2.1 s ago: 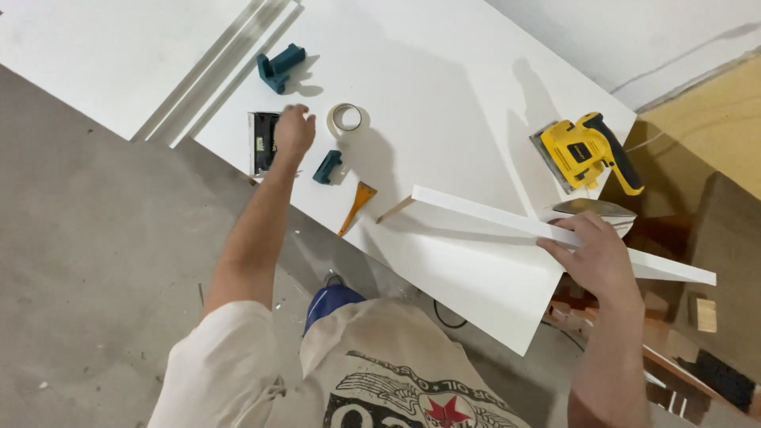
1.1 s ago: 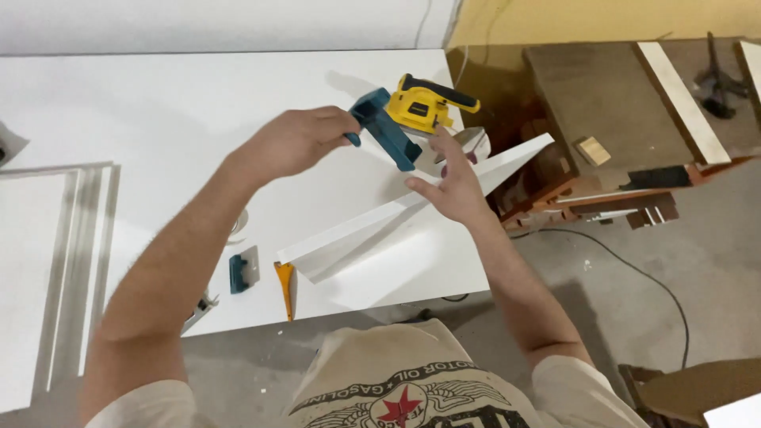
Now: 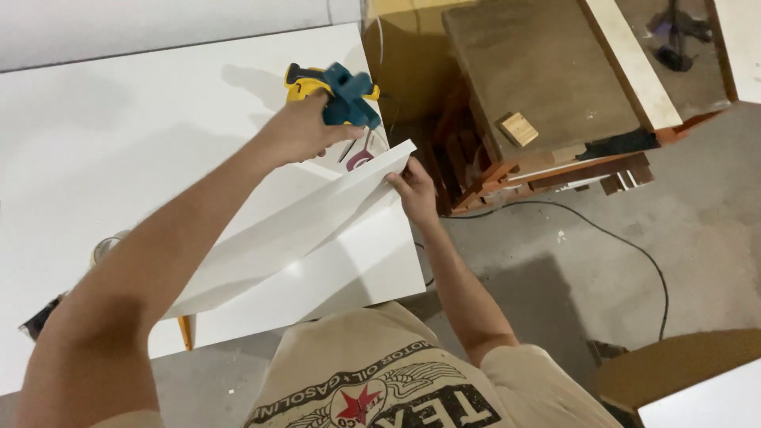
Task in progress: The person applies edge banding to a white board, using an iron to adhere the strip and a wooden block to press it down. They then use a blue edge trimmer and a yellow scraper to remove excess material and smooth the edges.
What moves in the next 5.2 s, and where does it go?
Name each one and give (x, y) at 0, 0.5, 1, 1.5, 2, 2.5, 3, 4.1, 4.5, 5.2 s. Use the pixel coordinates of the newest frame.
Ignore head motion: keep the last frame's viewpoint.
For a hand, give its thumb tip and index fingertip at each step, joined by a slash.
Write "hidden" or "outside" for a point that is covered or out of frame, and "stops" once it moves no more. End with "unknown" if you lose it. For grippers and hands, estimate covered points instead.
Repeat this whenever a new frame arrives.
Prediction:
white board: (285, 238) (298, 230) (297, 245) (278, 253) (271, 258) (252, 272) (274, 263) (229, 289) (251, 276) (258, 269)
large teal end cutter with knob: (347, 100) (390, 116) (416, 162) (422, 175) (422, 179) (463, 218) outside (131, 300) (139, 271) (116, 286)
left hand: (363, 132)/(334, 114) (395, 125)/(373, 140) (417, 171)/(397, 171) (412, 189)/(392, 172) (416, 198)/(399, 164) (366, 223)/(365, 173) (199, 282)/(191, 242) (127, 312)/(112, 304) (125, 315)/(115, 307) (29, 307)/(89, 298)
right hand: (389, 176)/(395, 159) (385, 175)/(388, 160) (396, 194)/(401, 181) (431, 203)/(437, 168) (430, 205)/(432, 170) (474, 254)/(481, 218) outside (117, 339)/(95, 319) (142, 308)/(151, 271) (123, 318)/(137, 281)

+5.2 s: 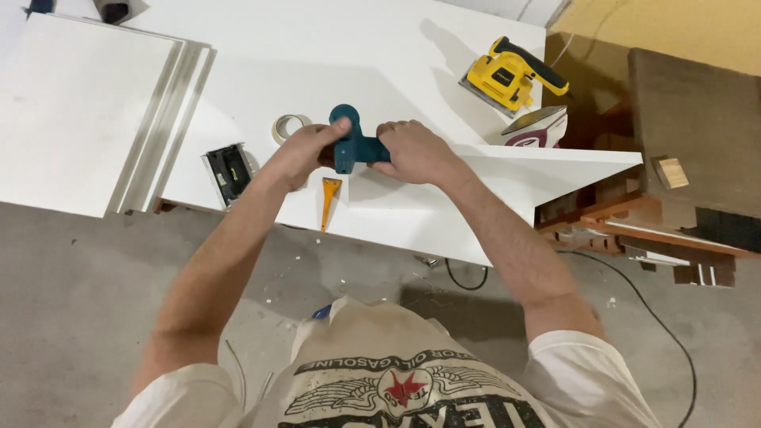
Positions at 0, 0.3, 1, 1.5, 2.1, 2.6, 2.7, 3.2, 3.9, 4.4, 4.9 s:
white board: (487, 174) (491, 173) (489, 181) (482, 167) (443, 266) (438, 238) (437, 230) (438, 224) (418, 212) stops
large teal end cutter with knob: (353, 144) (331, 198) (237, 195) (227, 103) (227, 75) stops
small teal edge trimmer: (285, 176) (285, 176) (285, 176) (285, 176) (285, 176) (285, 176) (285, 176) (285, 176) (297, 181) (320, 275) (318, 273)
yellow scraper: (328, 199) (328, 199) (328, 199) (328, 199) (328, 199) (322, 188) (319, 182) (314, 159) stops
left hand: (353, 119)/(347, 141) (323, 218)/(323, 149) (226, 191)/(210, 186) (213, 95)/(199, 97) (226, 73)/(193, 50) (311, 218)/(322, 210) (309, 206)/(316, 202) (252, 166)/(258, 160) (252, 159)/(256, 158) (400, 210)/(409, 213) (403, 208)/(414, 213)
right hand: (369, 166)/(382, 145) (366, 139)/(385, 139) (377, 161)/(380, 143) (384, 109)/(394, 109) (466, 288)/(475, 298) (437, 282)/(444, 294) (435, 273)/(443, 284) (436, 268)/(428, 279) (287, 170)/(312, 174) (327, 275)/(333, 275) (328, 272)/(333, 273)

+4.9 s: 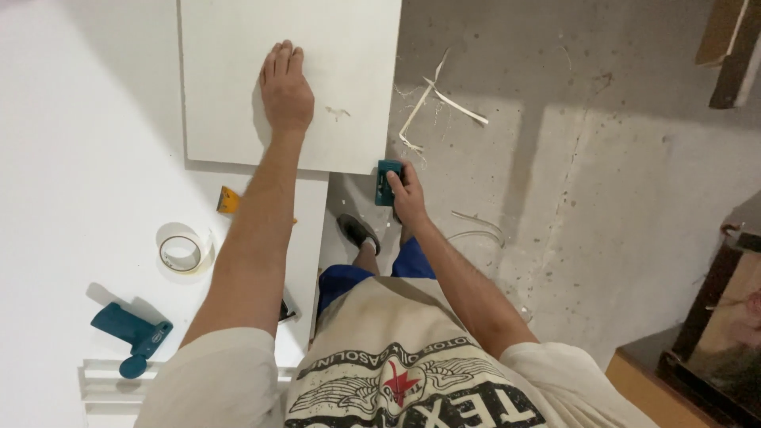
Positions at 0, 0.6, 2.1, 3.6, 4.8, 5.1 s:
small teal edge trimmer: (388, 183) (389, 175) outside (263, 272) (273, 267) (273, 267)
yellow scraper: (233, 203) (233, 203) (233, 203) (242, 209) outside outside
left hand: (293, 68)/(298, 49) (293, 65)/(297, 46) (298, 71)/(300, 45) (243, 284)/(235, 275) (268, 150)/(243, 132) (269, 153)/(245, 138)
right hand: (391, 173)/(390, 166) (390, 166)/(392, 157) outside (255, 222)/(257, 210) outside outside

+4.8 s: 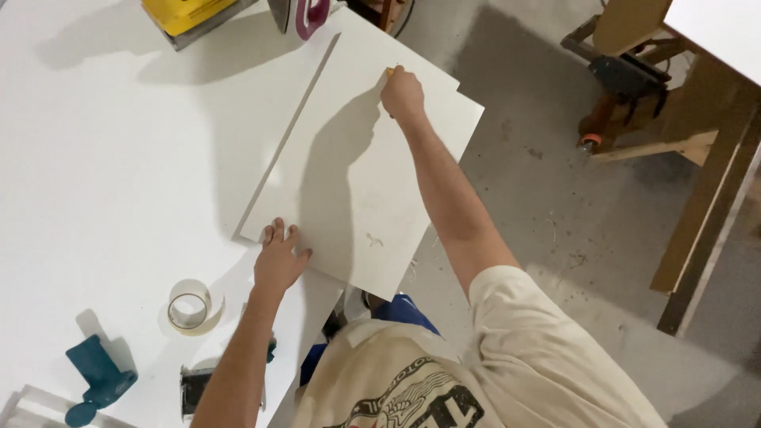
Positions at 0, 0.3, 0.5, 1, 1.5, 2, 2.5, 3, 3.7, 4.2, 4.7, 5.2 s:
yellow scraper: (390, 78) (373, 116) (402, 69) (385, 83) (316, 183) (356, 202) (432, 157) (406, 336) (373, 340) (376, 338) (390, 313) (414, 269)
left hand: (308, 250)/(292, 226) (308, 254)/(292, 232) (308, 252)/(292, 230) (309, 250)/(294, 229) (297, 252)/(291, 229) (295, 254)/(288, 228) (274, 254)/(285, 236) (320, 261)/(303, 214) (322, 275)/(305, 220) stops
right hand: (397, 87)/(393, 82) (365, 121)/(367, 113) (404, 65)/(407, 61) (383, 72)/(392, 74) (307, 191)/(311, 184) (349, 215)/(352, 195) (432, 147)/(446, 143) (400, 326)/(407, 324) (370, 327)/(362, 323) (376, 325)/(368, 321) (391, 302)/(384, 298) (415, 263)/(407, 262)

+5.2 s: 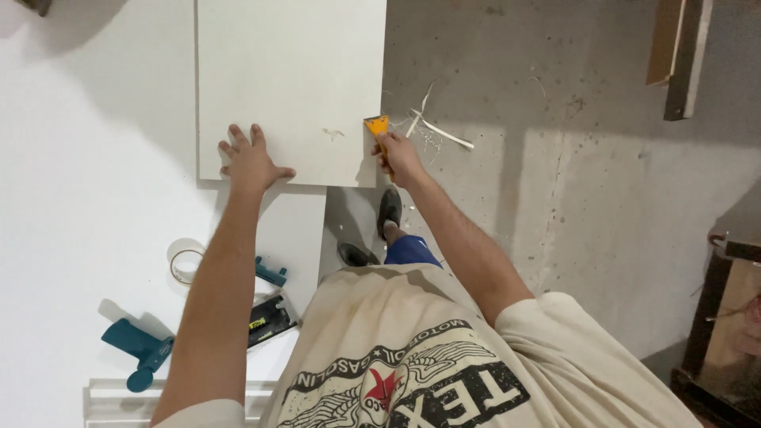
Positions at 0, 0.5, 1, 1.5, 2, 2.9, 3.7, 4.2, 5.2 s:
yellow scraper: (379, 134) (384, 68) outside outside (450, 42) (286, 210) stops
black hand sanding block: (268, 320) (268, 320) (268, 320) (268, 320) (268, 320) (268, 320) (384, 154) (386, 177) (377, 146)
left hand: (296, 174)/(253, 128) (298, 169)/(254, 125) (296, 169)/(254, 127) (297, 170)/(255, 127) (299, 168)/(254, 126) (370, 295)/(366, 289) (359, 235)/(353, 234) (304, 67)/(296, 50) (308, 68)/(297, 51)
right hand: (382, 135)/(377, 140) (388, 68)/(383, 74) outside/(389, 9) outside (449, 51)/(442, 49) (294, 213)/(296, 200) (387, 159)/(380, 160) (393, 166)/(395, 172) (381, 133)/(385, 124)

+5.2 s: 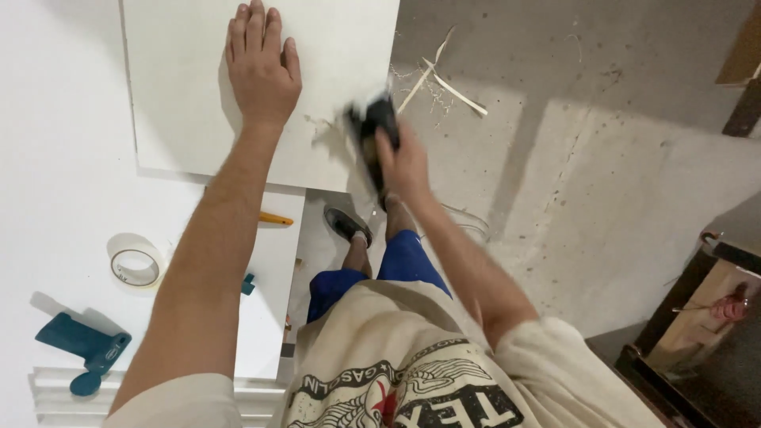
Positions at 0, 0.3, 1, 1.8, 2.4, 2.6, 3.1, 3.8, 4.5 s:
black hand sanding block: (375, 143) (401, 11) (400, 57) outside (392, 77) (382, 137) (382, 69) (392, 144) outside
left hand: (288, 38)/(274, 10) (293, 36)/(275, 4) (311, 47)/outside (309, 44)/outside (306, 45)/(285, 4) (304, 41)/(283, 3) unknown
right hand: (381, 135)/(388, 121) (402, 20)/(404, 24) (413, 32)/(427, 35) outside (407, 62)/(408, 61) (392, 128)/(397, 114) (386, 72)/(394, 70) (402, 117)/(403, 117) outside

